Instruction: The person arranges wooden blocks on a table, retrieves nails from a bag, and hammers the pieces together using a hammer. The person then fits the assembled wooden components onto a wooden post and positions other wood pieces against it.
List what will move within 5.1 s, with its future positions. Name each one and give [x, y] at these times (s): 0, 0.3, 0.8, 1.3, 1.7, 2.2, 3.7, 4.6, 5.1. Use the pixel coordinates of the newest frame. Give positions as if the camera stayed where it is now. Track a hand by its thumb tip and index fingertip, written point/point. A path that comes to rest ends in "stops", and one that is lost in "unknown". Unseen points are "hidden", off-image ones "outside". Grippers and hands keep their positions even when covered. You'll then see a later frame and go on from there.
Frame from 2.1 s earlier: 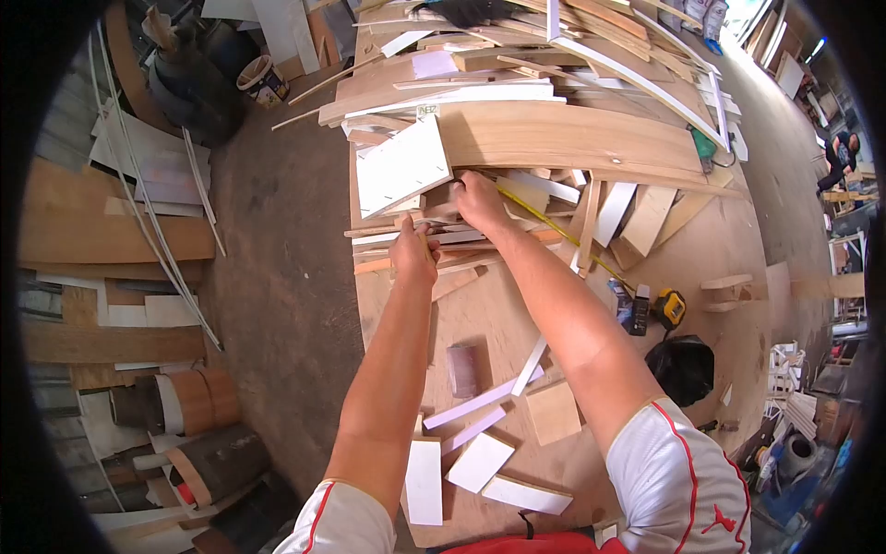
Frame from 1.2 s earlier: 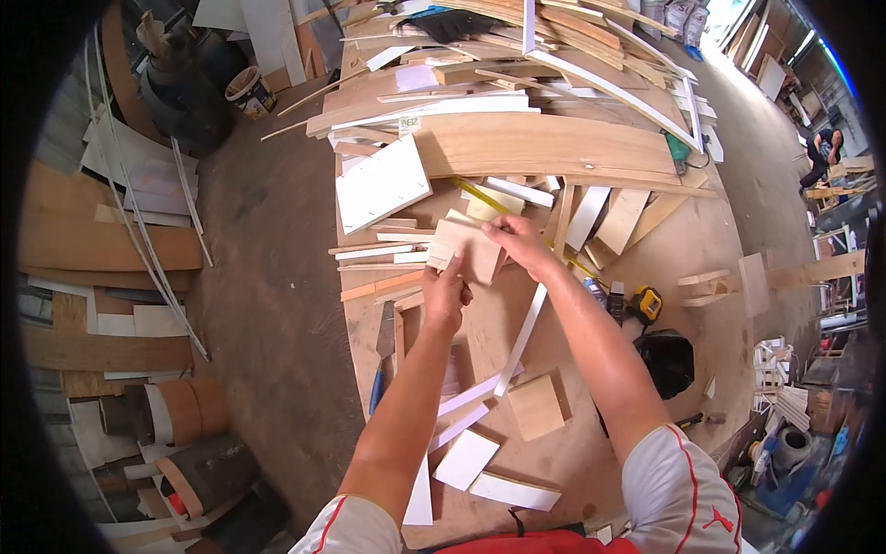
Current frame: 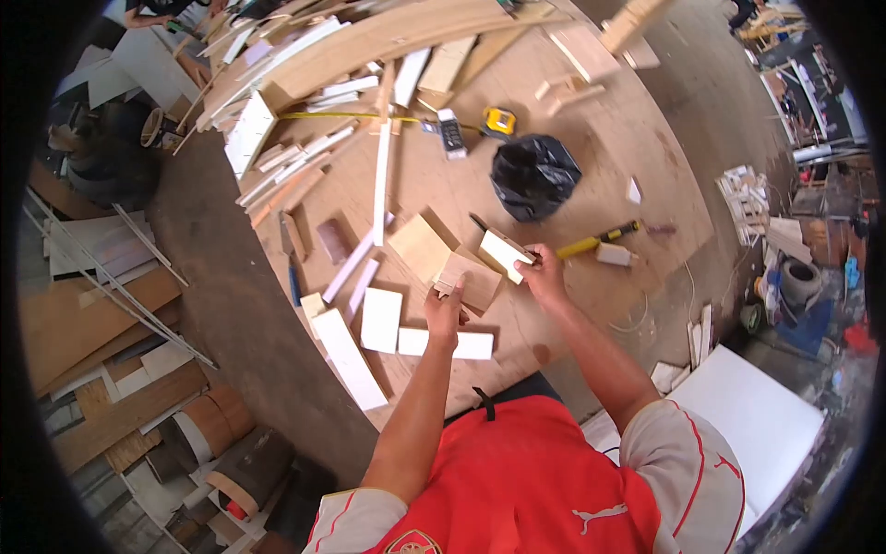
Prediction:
rectangular block with white and cream faces: [505, 255] [526, 289] [528, 299] [528, 299] [528, 299] [527, 298] [580, 294] [581, 308] [537, 316]
pinkish plywood square: [468, 280] [467, 297] [471, 322] [522, 319] [531, 323] [520, 310] stops
light tan wooden square: hidden hidden [466, 360] [475, 324] [466, 317] [452, 311] stops
small wooden wedge: hidden hidden hidden hidden hidden hidden [519, 328] [546, 341] [527, 349]
left hand: [459, 280]/[455, 283] [467, 302]/[460, 305] [468, 336]/[461, 337] [459, 319]/[448, 311] [447, 317]/[434, 307] [407, 334]/[398, 334] [522, 334]/[513, 314] [544, 346]/[533, 335] [515, 350]/[510, 346]
right hand: [514, 261]/[521, 250] [545, 310]/[539, 301] [479, 358]/[493, 323] [532, 348]/[544, 320] [558, 342]/[557, 319] [539, 323]/[546, 291] [595, 293]/[593, 297] [591, 323]/[590, 304] [557, 304]/[553, 305]

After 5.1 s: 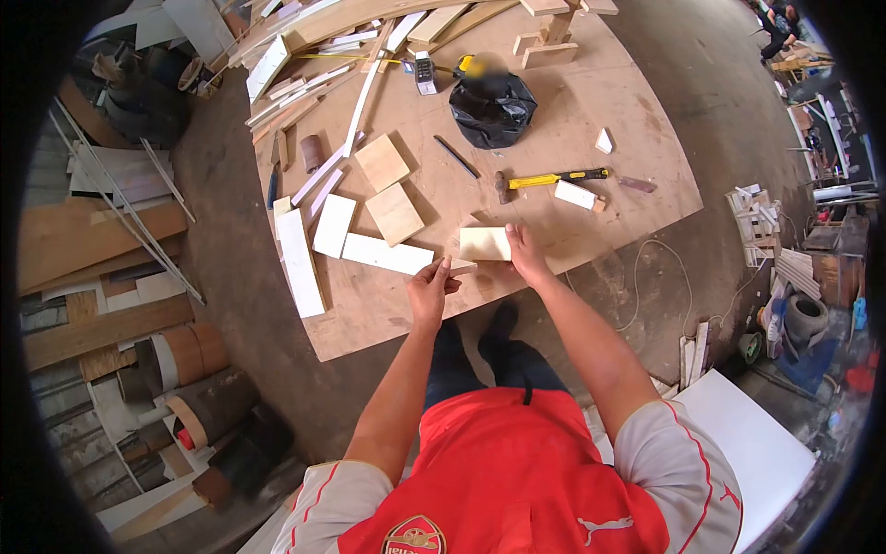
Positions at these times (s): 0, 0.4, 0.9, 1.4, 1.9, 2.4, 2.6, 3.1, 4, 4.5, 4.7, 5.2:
small wooden wedge: [462, 266] [464, 261] [507, 239] [499, 224] [476, 238] [472, 239] [471, 238] [472, 238] stops
left hand: [445, 259]/[447, 263] [452, 252]/[449, 253] [477, 258]/[461, 225] [485, 272]/[457, 243] [487, 272]/[459, 247] [484, 271]/[459, 244] [484, 272]/[459, 245] [490, 268]/[461, 244] [491, 268]/[462, 245] [491, 268]/[462, 245] [490, 268]/[462, 244] [497, 277]/[455, 249]
right hand: [504, 229]/[505, 236] [498, 239]/[504, 220] [505, 246]/[514, 240] [501, 233]/[510, 224] [482, 248]/[486, 236] [478, 248]/[482, 235] [478, 247]/[481, 235] [481, 245]/[480, 233] [481, 246]/[482, 240] [482, 247]/[482, 240] [481, 248]/[482, 240] [482, 253]/[486, 229]

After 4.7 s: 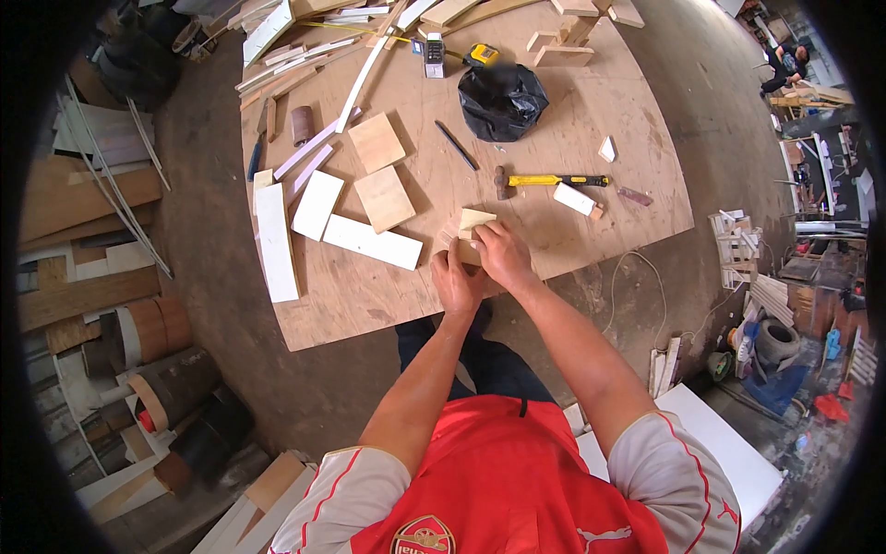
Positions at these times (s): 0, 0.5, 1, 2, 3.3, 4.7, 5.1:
left hand: [481, 265]/[455, 238] [489, 276]/[448, 242] [484, 149]/[485, 130] [490, 113]/[480, 104] [475, 219]/[474, 186] [464, 242]/[468, 226] [464, 241]/[469, 227]
right hand: [476, 244]/[477, 235] [476, 249]/[483, 225] [504, 154]/[508, 143] [503, 100]/[507, 101] [510, 199]/[509, 198] [489, 234]/[490, 232] [490, 235]/[491, 233]

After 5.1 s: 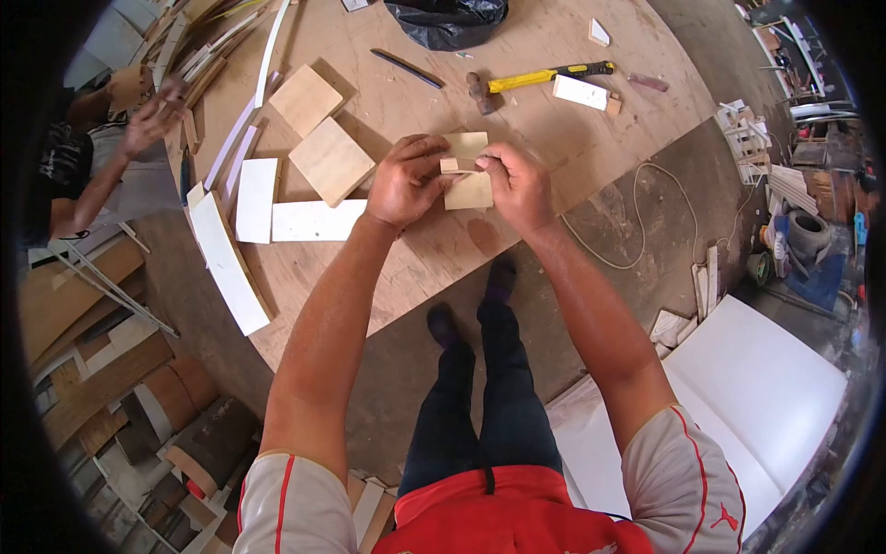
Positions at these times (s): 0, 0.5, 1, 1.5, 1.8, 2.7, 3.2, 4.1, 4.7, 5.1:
left hand: [451, 180]/[451, 158] [451, 181]/[452, 158] [450, 180]/[450, 159] [451, 179]/[448, 160] [448, 181]/[451, 158] [449, 180]/[449, 160] [451, 182]/[452, 157] [476, 171]/[478, 158] stops
right hand: [485, 158]/[485, 156] [480, 157]/[481, 154] [485, 156]/[485, 155] [485, 162]/[483, 157] [483, 164]/[479, 159] [475, 164]/[483, 165] [473, 163]/[481, 163] [485, 167]/[490, 167] [522, 83]/[526, 68] [549, 114]/[553, 88]

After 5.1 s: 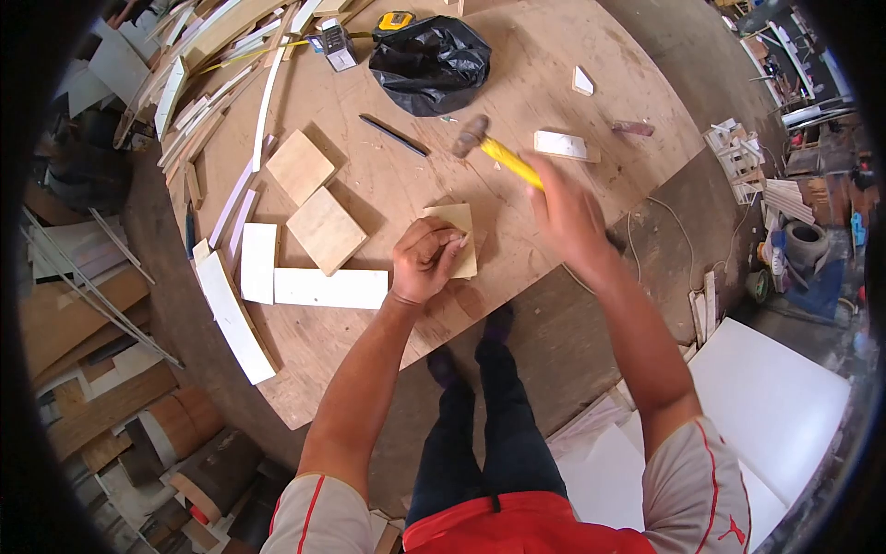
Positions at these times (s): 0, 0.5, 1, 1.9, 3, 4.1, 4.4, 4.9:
yellow-handled hammer: [515, 163] [515, 275] [496, 269] [518, 280] [530, 289] [495, 276] [567, 291] [528, 294]
left hand: [460, 241]/[456, 235] [460, 240]/[456, 234] [460, 242]/[456, 236] [456, 260]/[434, 213] [437, 253]/[436, 231] stops
right hand: [526, 188]/[530, 160] [523, 303]/[527, 262] [509, 304]/[513, 262] [522, 309]/[530, 271] [519, 313]/[537, 272] [506, 310]/[513, 266] [527, 309]/[554, 267] [505, 311]/[519, 269]

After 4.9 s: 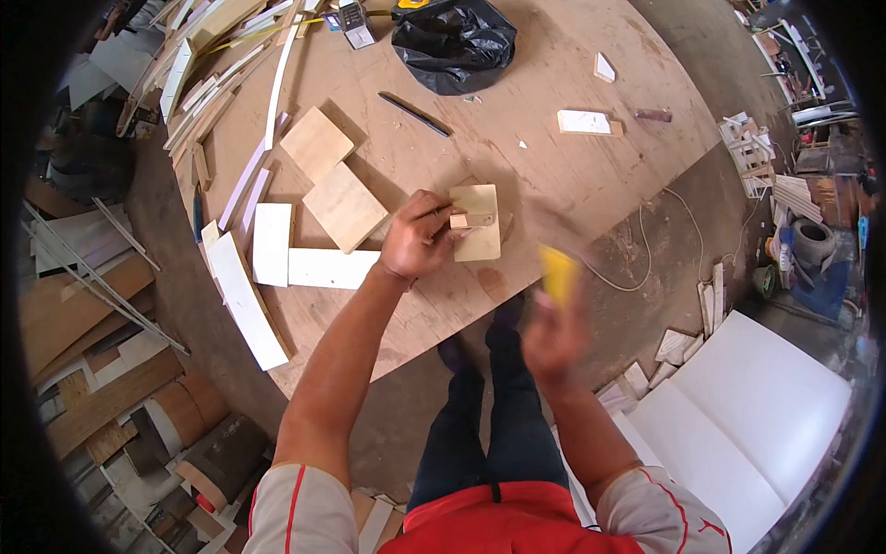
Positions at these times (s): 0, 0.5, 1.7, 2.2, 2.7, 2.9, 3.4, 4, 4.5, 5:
rectangular block with white and cream faces: [475, 223] [474, 223] [553, 202] [549, 203] [548, 204] [549, 203] [548, 203] [549, 203] [545, 201] [535, 202]
small wooden wedge: [467, 220] [464, 220] [542, 201] [540, 201] stops
yellow-handled hammer: [558, 277] [515, 261] [613, 247] [580, 238] [583, 235] [628, 248] [576, 238] [584, 231] [611, 217] [609, 198]
left hand: [459, 234]/[460, 212] [458, 230]/[457, 210] [528, 215]/[532, 194] [530, 213]/[533, 194] [525, 216]/[528, 196] [527, 211]/[530, 192] [528, 213]/[532, 194] [526, 210]/[529, 189] [526, 225]/[519, 178] [537, 254]/[506, 212]
right hand: [534, 294]/[550, 252] [514, 292]/[530, 253] [602, 266]/[627, 238] [580, 266]/[599, 234] [584, 267]/[601, 233] [602, 263]/[629, 230] [574, 267]/[591, 234] [577, 258]/[595, 222] [609, 238]/[619, 211] [611, 218]/[615, 202]

